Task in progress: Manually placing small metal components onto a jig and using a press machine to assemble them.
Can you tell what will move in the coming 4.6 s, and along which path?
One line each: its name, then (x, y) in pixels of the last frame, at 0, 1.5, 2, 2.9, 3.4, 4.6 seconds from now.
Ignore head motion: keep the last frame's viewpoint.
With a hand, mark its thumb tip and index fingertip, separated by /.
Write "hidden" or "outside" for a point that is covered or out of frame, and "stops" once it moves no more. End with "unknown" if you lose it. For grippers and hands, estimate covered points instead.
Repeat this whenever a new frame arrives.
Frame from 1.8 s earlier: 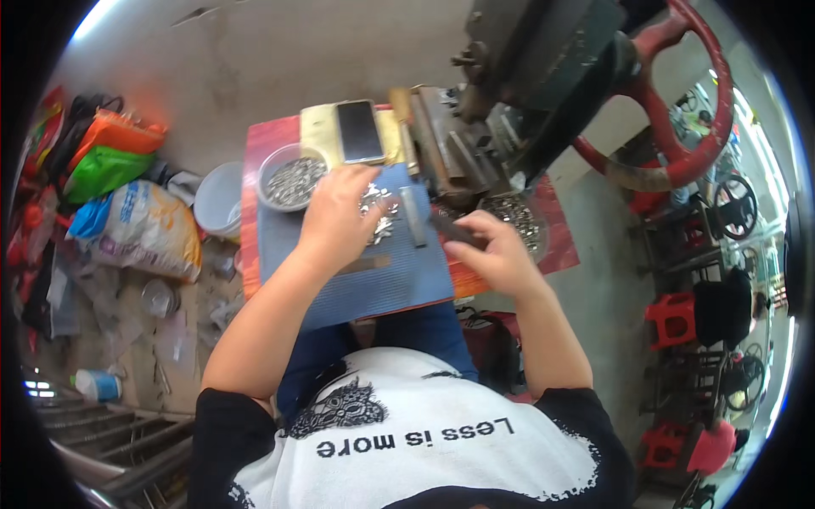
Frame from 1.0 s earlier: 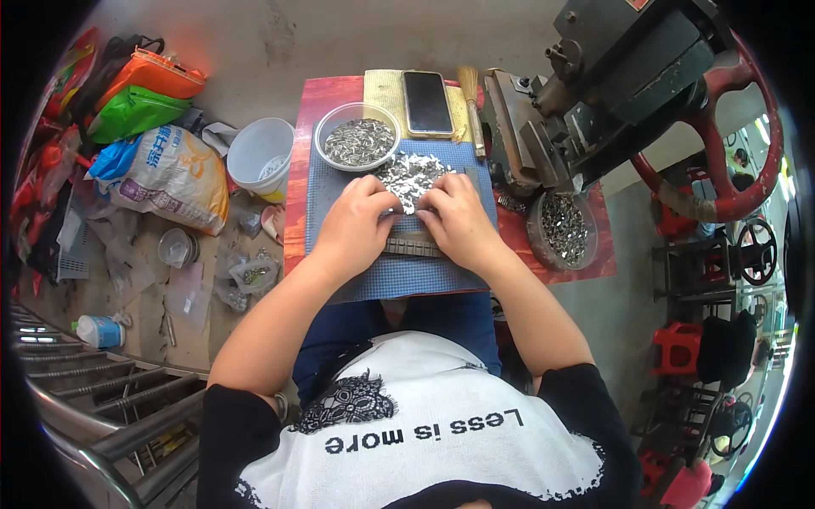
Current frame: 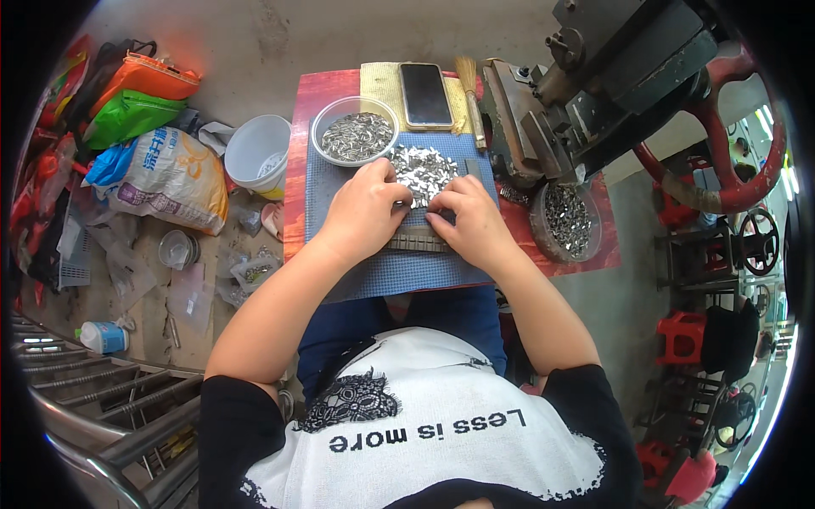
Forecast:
left hand: (402, 209)/(405, 201) (410, 220)/(413, 210) (418, 196)/(419, 184) (383, 241)/(382, 234) (388, 205)/(387, 195) (375, 240)/(375, 225)
right hand: (433, 217)/(437, 209) (446, 212)/(448, 205) (435, 248)/(434, 237) (423, 244)/(425, 233) (421, 237)/(423, 229) (411, 210)/(414, 198)

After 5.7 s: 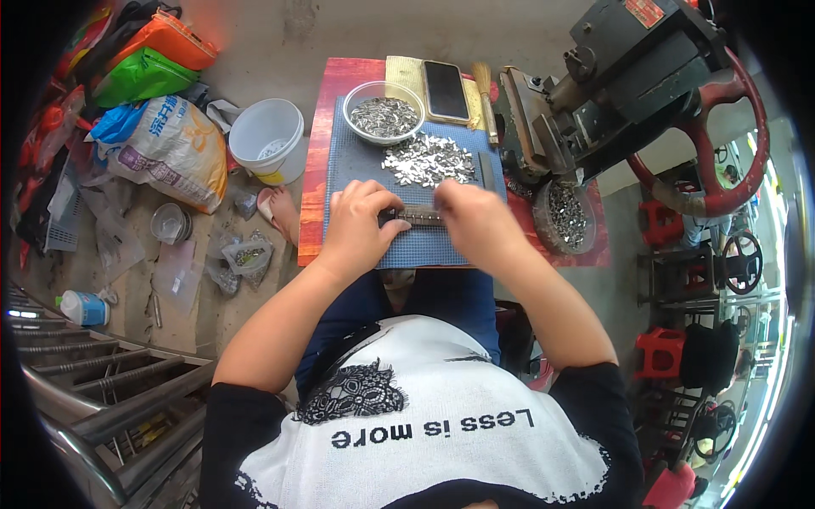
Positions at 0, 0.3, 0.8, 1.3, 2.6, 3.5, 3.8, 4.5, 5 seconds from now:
left hand: (403, 227)/(399, 212) (399, 216)/(394, 197) (358, 130)/(353, 118) (385, 119)/(387, 107) (382, 119)/(386, 108) (384, 114)/(384, 107) (384, 117)/(378, 111) (394, 209)/(381, 191) (402, 220)/(389, 210)
right hand: (445, 207)/(444, 202) (459, 200)/(469, 198) (458, 212)/(469, 217) (454, 216)/(467, 220) (384, 109)/(393, 111) (385, 95)/(389, 102) (382, 98)/(385, 105) (405, 203)/(411, 198) (398, 208)/(405, 198)

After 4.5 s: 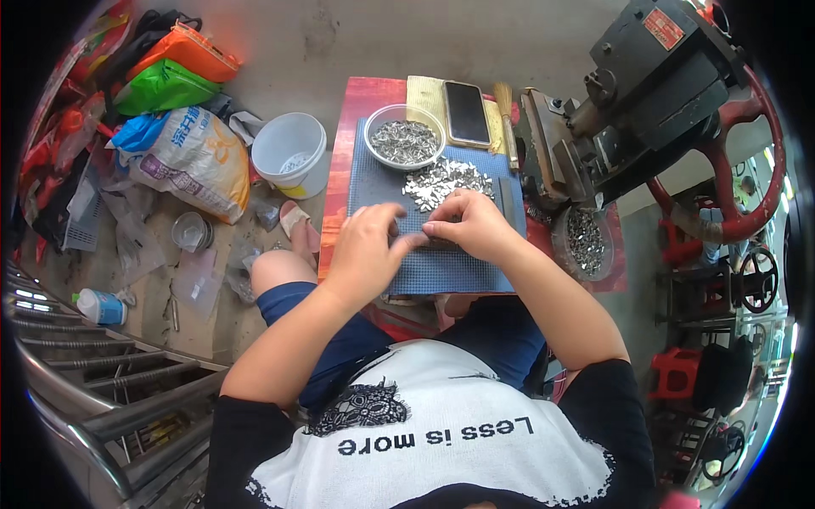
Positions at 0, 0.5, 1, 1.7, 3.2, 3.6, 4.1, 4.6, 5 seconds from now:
dark slotted metal jig bar: (434, 242) (425, 238) (430, 238) (434, 242) (449, 244) (449, 244) (439, 250) (445, 249) (575, 167)
flat grey metal cover strip: (507, 201) (507, 201) (507, 201) (507, 201) hidden (511, 199) (440, 241) (443, 242) (573, 161)
left hand: (414, 236)/(402, 217) (422, 246)/(409, 236) (422, 248)/(408, 235) (404, 237)/(402, 229) (395, 146)/(387, 142) (403, 226)/(404, 220) (410, 241)/(408, 235) (419, 251)/(414, 233) (566, 213)/(547, 121)
right hand: (425, 230)/(431, 224) (419, 234)/(425, 223) (430, 234)/(437, 228) (441, 237)/(449, 230) (479, 164)/(484, 165) (512, 216)/(520, 210) (462, 255)/(462, 238) (463, 262)/(463, 244) (583, 176)/(590, 173)

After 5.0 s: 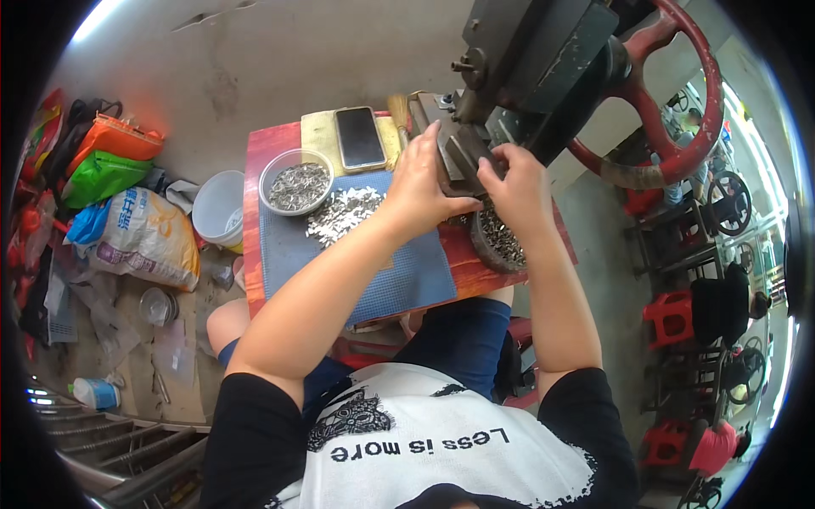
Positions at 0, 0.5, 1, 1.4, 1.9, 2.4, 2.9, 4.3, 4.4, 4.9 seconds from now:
dark slotted metal jig bar: (469, 158) (471, 161) (465, 162) (467, 162) (464, 140) (461, 144) (471, 159) (437, 244) (419, 246) (365, 272)
flat grey metal cover strip: (466, 153) (472, 155) (468, 156) (469, 156) (466, 133) (464, 138) (475, 152) (403, 213) stops
left hand: (472, 208)/(429, 121) (485, 198)/(441, 114) (483, 195)/(434, 112) (486, 199)/(432, 114) (475, 172)/(423, 91) (477, 175)/(424, 96) (493, 192)/(433, 110) (339, 255)/(339, 247) (338, 262)/(338, 255) (306, 214)/(302, 207)
right hand: (479, 164)/(490, 159) (491, 148)/(492, 149) (483, 150)/(480, 157) (631, 160)/(663, 185) (685, 128)/(699, 132) (646, 154)/(658, 157) (624, 160)/(641, 169) (435, 258)/(434, 239) (418, 261)/(414, 241) (374, 281)/(368, 259)

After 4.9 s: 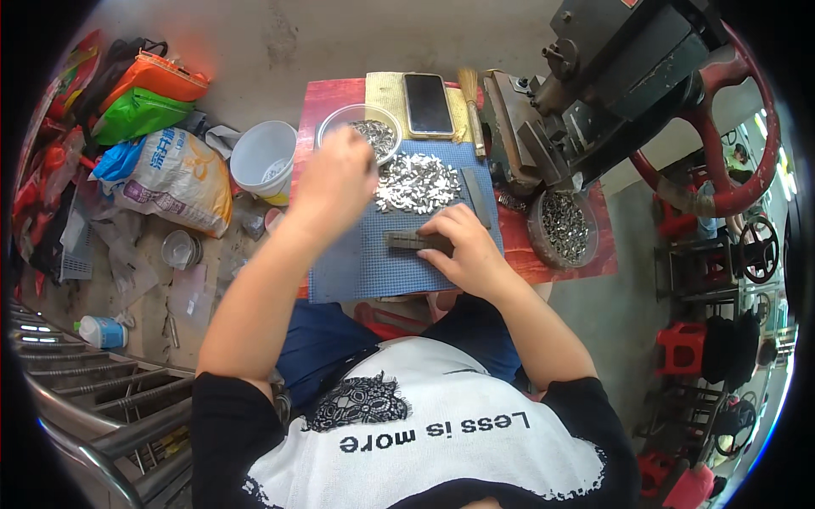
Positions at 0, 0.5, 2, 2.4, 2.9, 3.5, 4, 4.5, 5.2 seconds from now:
left hand: (365, 173)/(362, 165) (363, 224)/(360, 213) (395, 205)/(391, 198) (382, 202)/(378, 197) (380, 241)/(377, 234) (414, 219)/(411, 212) (402, 208)/(399, 197) (388, 238)/(387, 231) (403, 212)/(406, 205)
right hand: (427, 253)/(425, 229) (371, 209)/(360, 197) (441, 222)/(440, 210) (449, 245)/(450, 235) (432, 215)/(435, 210) (444, 246)/(436, 230) (463, 213)/(462, 205) (446, 216)/(449, 207) (442, 241)/(443, 224)

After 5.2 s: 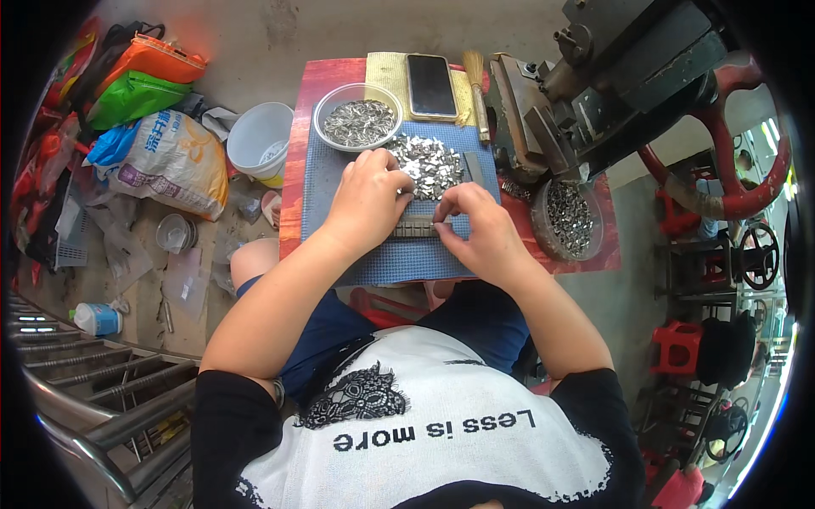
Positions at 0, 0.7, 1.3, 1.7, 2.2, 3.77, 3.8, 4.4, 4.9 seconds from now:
left hand: (404, 196)/(408, 189) (392, 215)/(391, 211) (389, 215)/(392, 205) (400, 198)/(399, 188) (397, 208)/(397, 198) (374, 130)/(374, 120) (375, 129)/(375, 120) (372, 122)/(376, 111) (375, 141)/(380, 119)
right hand: (444, 228)/(446, 210) (422, 200)/(426, 193) (431, 207)/(432, 202) (431, 227)/(431, 216) (436, 224)/(434, 217) (394, 118)/(401, 116) (388, 116)/(397, 116) (366, 109)/(377, 117) (390, 108)/(405, 111)

